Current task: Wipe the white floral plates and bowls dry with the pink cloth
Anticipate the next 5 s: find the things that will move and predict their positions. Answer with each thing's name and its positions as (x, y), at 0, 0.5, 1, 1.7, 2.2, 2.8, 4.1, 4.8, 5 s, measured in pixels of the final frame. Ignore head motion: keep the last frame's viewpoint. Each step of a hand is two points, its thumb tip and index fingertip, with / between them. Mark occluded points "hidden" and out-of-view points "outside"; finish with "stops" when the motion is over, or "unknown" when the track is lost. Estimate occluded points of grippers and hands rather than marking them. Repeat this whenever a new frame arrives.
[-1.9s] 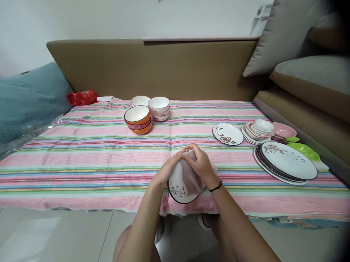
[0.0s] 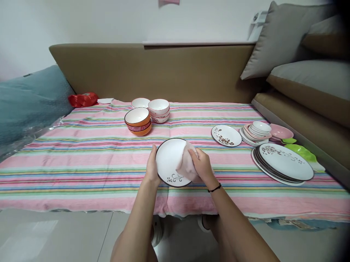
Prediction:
white floral plate with dark rim: (174, 162) (181, 187) hidden hidden (184, 166) (185, 168) hidden (184, 168) hidden
pink cloth: (188, 163) (187, 171) (184, 164) (190, 165) (193, 173) (194, 167) (190, 168) stops
left hand: (158, 145)/(172, 145) (171, 150)/(183, 160) (157, 146)/(171, 144) (168, 152)/(185, 153) (168, 159)/(181, 158) (168, 155)/(176, 162) (171, 155)/(171, 162) stops
right hand: (190, 149)/(198, 159) (180, 156)/(183, 162) (165, 170)/(164, 153) (175, 164)/(175, 151) (180, 165)/(179, 172) (176, 169)/(179, 158) (171, 169)/(175, 152) (175, 172)/(175, 158) (174, 171)/(170, 159)

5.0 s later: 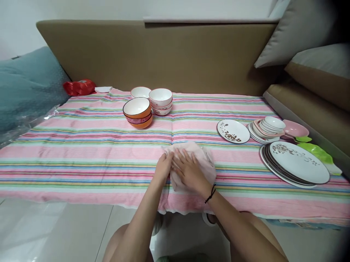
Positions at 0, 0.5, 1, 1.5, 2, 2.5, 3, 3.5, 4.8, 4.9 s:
right hand: (174, 168)/(171, 155) (173, 164)/(172, 150) (172, 170)/(169, 156) (177, 165)/(179, 151) (171, 167)/(171, 153) unknown

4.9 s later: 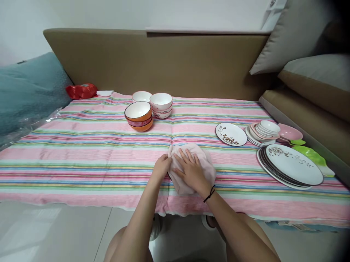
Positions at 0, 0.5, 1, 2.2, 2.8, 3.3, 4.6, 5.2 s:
left hand: (171, 159)/(173, 160) (168, 163)/(172, 161) (168, 162)/(168, 156) (171, 148)/(175, 151) (171, 146)/(177, 148) (176, 149)/(181, 156) (172, 150)/(176, 154) (172, 151)/(175, 157)

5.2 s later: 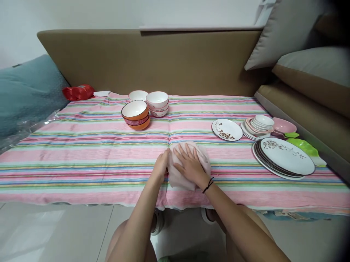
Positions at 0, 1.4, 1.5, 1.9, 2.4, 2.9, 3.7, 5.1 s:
left hand: (169, 148)/(173, 154) (170, 147)/(173, 152) (170, 146)/(174, 152) (170, 147)/(173, 153) (170, 147)/(171, 156) (173, 148)/(172, 155) (167, 152)/(165, 158) (159, 161)/(160, 160)
right hand: (174, 165)/(174, 150) (172, 172)/(168, 159) (174, 168)/(172, 153) (177, 162)/(178, 152) (173, 167)/(170, 163) (173, 168)/(168, 159) (174, 167)/(173, 154) (168, 169)/(172, 152)

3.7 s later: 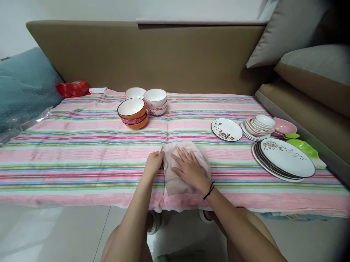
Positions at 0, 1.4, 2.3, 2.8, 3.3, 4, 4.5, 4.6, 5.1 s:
left hand: (165, 152)/(163, 158) (157, 162)/(157, 161) (164, 160)/(166, 163) (165, 160)/(165, 164) (166, 162)/(164, 168) (161, 156)/(163, 165) (165, 156)/(165, 167) (165, 156)/(165, 166) (166, 153)/(166, 165)
right hand: (172, 168)/(171, 155) (166, 171)/(170, 153) (166, 171)/(170, 153) (166, 171)/(170, 154) (166, 170)/(170, 154) (166, 170)/(169, 153) (177, 160)/(181, 147) (174, 162)/(176, 149) (172, 165)/(175, 150)

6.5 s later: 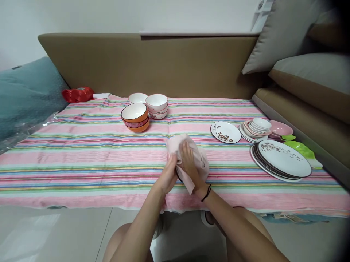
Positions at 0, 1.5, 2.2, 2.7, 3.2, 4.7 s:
white floral plate with dark rim: (185, 164) (183, 170) (179, 156) (183, 170) (177, 156) (173, 152)
pink cloth: (189, 160) (196, 163) (194, 159) (196, 163) (194, 159) (189, 161)
left hand: (174, 151)/(183, 146) (172, 150)/(180, 151) (163, 145)/(172, 143) (169, 148)/(180, 152) (159, 143)/(171, 141) (157, 143)/(169, 140)
right hand: (176, 160)/(178, 144) (192, 149)/(202, 155) (196, 145)/(204, 155) (192, 149)/(203, 155) (194, 146)/(203, 155) (182, 155)/(184, 141)

